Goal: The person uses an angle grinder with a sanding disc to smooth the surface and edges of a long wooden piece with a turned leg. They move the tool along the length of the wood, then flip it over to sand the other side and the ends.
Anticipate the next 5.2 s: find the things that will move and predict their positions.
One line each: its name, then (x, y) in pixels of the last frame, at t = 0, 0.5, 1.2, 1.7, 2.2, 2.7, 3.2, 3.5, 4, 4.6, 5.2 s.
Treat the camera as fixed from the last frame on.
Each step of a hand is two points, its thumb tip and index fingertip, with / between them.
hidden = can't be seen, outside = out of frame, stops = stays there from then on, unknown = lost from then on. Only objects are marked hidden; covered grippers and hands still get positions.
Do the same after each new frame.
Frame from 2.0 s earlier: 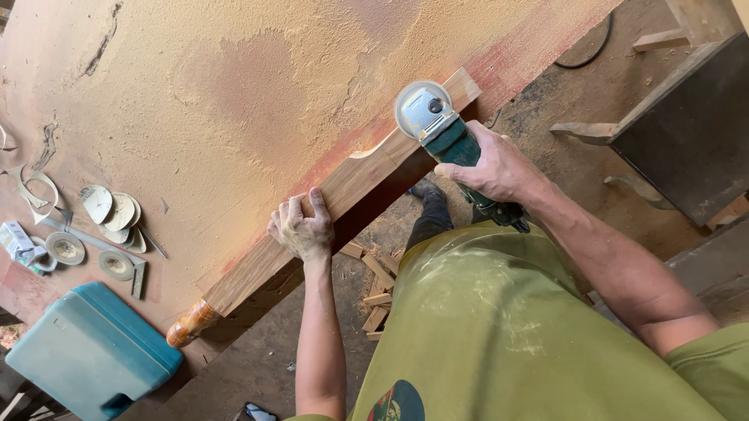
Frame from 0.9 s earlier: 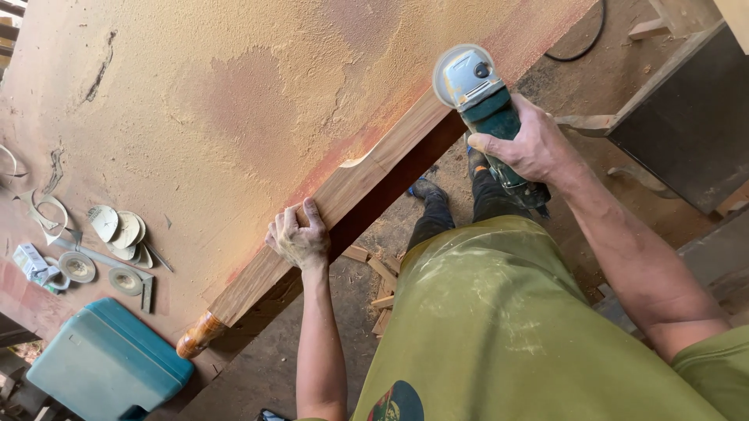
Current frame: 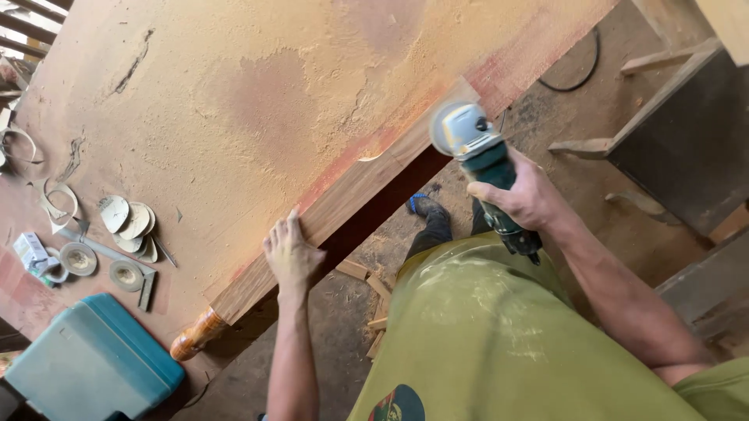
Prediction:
teal angle grinder with sanding disc: (488, 171) (515, 167) (408, 198) (372, 234) (370, 231) (401, 207) (426, 189) (417, 201) (421, 197) (395, 227) (433, 195)
left hand: (331, 250)/(295, 207) (314, 249)/(305, 225) (412, 194)/(414, 193) (376, 227)/(377, 230) (372, 225)/(377, 226) (405, 199)/(404, 205) (433, 180)/(428, 189) (421, 197)/(418, 202) (426, 192)/(421, 198) (397, 218)/(398, 225) (437, 190)/(432, 195)
right hand: (461, 187)/(478, 162) (484, 180)/(502, 163) (390, 200)/(406, 189) (358, 251)/(364, 230) (353, 247)/(364, 225) (387, 216)/(398, 197) (418, 195)/(425, 178) (409, 213)/(418, 196) (410, 207)/(418, 188) (383, 236)/(393, 218) (424, 202)/(431, 184)

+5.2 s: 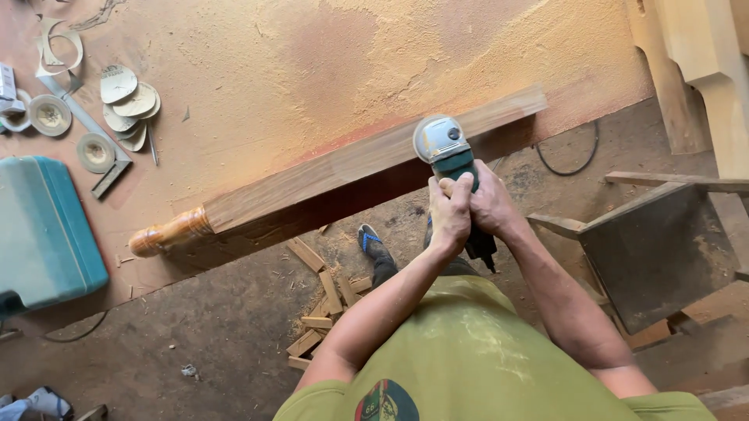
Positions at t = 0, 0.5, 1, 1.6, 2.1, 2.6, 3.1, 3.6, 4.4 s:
teal angle grinder with sanding disc: (458, 181) (493, 173) (456, 182) (372, 212) (328, 228) (293, 242) (248, 258) (239, 263) (251, 259)
left hand: (467, 175)/(454, 183) (504, 166)/(484, 174) (468, 176)/(454, 183) (376, 205)/(372, 211) (327, 222)/(329, 227) (284, 238)/(292, 238) (236, 254)/(252, 253) (227, 262)/(243, 259) (240, 258)/(254, 258)
right hand: (449, 183)/(457, 174) (481, 169)/(488, 167) (444, 178)/(455, 178) (356, 214)/(372, 208) (310, 230)/(329, 220) (277, 238)/(297, 227) (230, 261)/(254, 248) (223, 269)/(248, 255) (242, 263)/(261, 248)

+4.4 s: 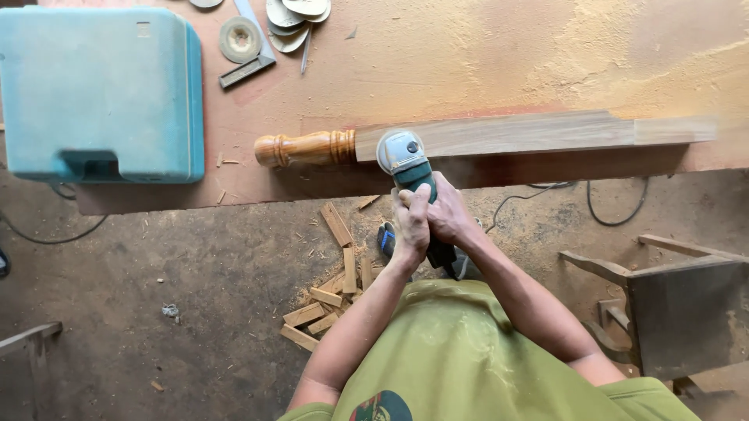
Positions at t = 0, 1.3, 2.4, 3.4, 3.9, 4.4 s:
teal angle grinder with sanding disc: (418, 192) (513, 188) (579, 172) (454, 171) (403, 171) (395, 177)
left hand: (429, 183)/(420, 191) (523, 182)/(507, 186) (597, 169)/(566, 175) (463, 161)/(449, 171) (409, 160)/(403, 169) (401, 168)/(397, 177)
right hand: (407, 193)/(417, 186) (503, 188)/(512, 186) (575, 165)/(575, 168) (443, 167)/(450, 165) (391, 169)/(404, 167) (383, 179)/(399, 174)

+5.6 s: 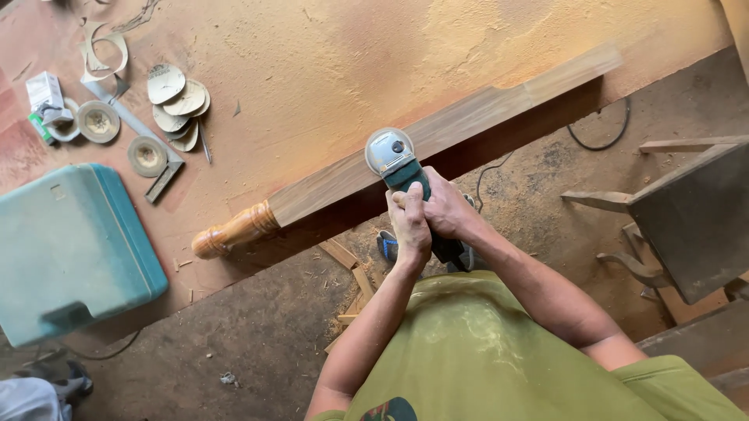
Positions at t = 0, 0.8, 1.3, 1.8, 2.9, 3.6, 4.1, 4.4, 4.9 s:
teal angle grinder with sanding disc: (411, 191) (493, 155) (584, 132) (520, 160) (490, 159) (507, 140) (518, 142) (524, 147) (486, 169)
left hand: (417, 185)/(412, 192) (509, 146)/(493, 159) (375, 181)/(370, 148) (427, 186)/(389, 155) (503, 156)/(482, 152) (522, 134)/(504, 140) (533, 133)/(514, 140) (541, 139)/(522, 148) (500, 160)/(485, 170)
right hand: (399, 196)/(413, 186) (486, 157)/(491, 148) (564, 131)/(569, 119) (492, 165)/(508, 160) (489, 163)/(491, 155) (505, 142)/(507, 137) (514, 145)/(516, 139) (522, 147)/(520, 143) (481, 171)/(484, 165)

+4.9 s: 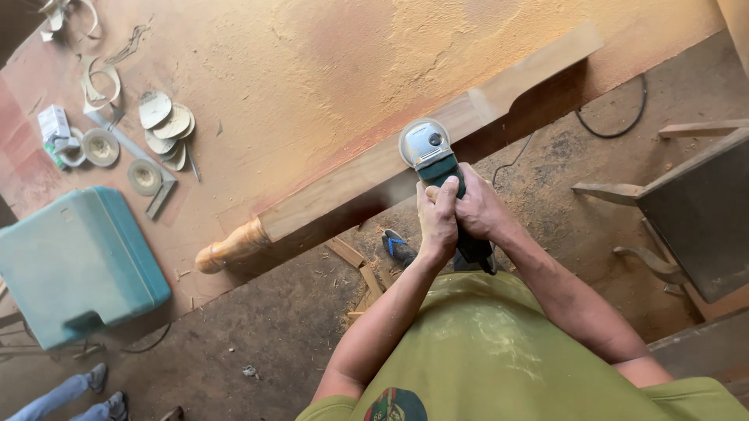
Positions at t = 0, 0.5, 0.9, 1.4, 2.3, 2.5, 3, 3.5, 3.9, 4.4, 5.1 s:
teal angle grinder with sanding disc: (444, 185) (421, 196) (471, 173) (472, 175) (382, 223) (370, 226) (335, 247) (305, 267) (310, 270) (301, 267) (308, 243)
left hand: (454, 176)/(445, 185) (429, 189)/(422, 196) (484, 164)/(471, 173) (484, 167)/(471, 176) (384, 214)/(381, 219) (366, 221)/(367, 223) (329, 241)/(335, 240) (297, 260)/(306, 257) (298, 264)/(308, 258) (288, 265)/(297, 258) (303, 235)/(310, 233)
right hand: (437, 188)/(445, 179) (414, 201)/(423, 191) (464, 174)/(470, 166) (463, 177)/(470, 171) (369, 224)/(381, 211) (356, 225)/(370, 217) (317, 248)/(335, 239) (289, 271)/(308, 259) (296, 275)/(313, 260) (284, 274)/(304, 258) (292, 247)/(310, 236)

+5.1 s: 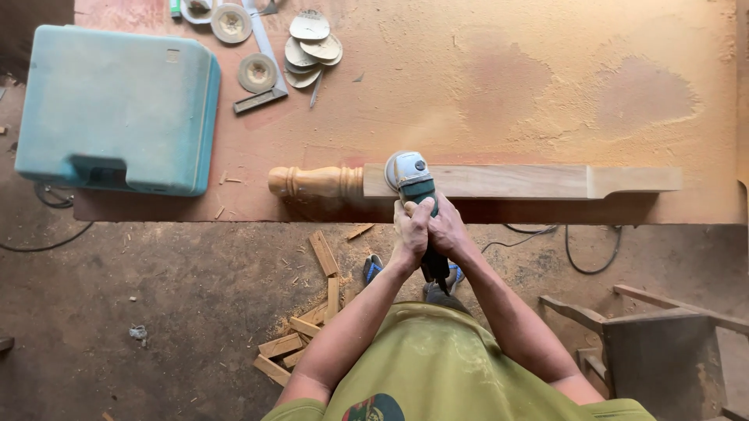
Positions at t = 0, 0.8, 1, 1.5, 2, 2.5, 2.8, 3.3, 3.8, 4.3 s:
teal angle grinder with sanding disc: (421, 208) (459, 207) (471, 207) (499, 208) (525, 207) (550, 207) (541, 215) (478, 219) (426, 219) (391, 221)
left hand: (433, 197)/(419, 202) (471, 200)/(456, 205) (483, 200)/(467, 205) (510, 201)/(492, 206) (540, 202)/(522, 205) (567, 200)/(544, 203) (554, 211)/(531, 214) (493, 212)/(476, 215) (435, 213)/(424, 219) (401, 210)/(392, 221)
right hand: (411, 203)/(420, 204) (453, 200)/(456, 205) (464, 200)/(466, 202) (491, 200)/(492, 204) (521, 200)/(521, 204) (550, 203)/(548, 200) (537, 211)/(536, 211) (473, 214)/(477, 212) (423, 214)/(428, 214) (381, 220)/(392, 214)

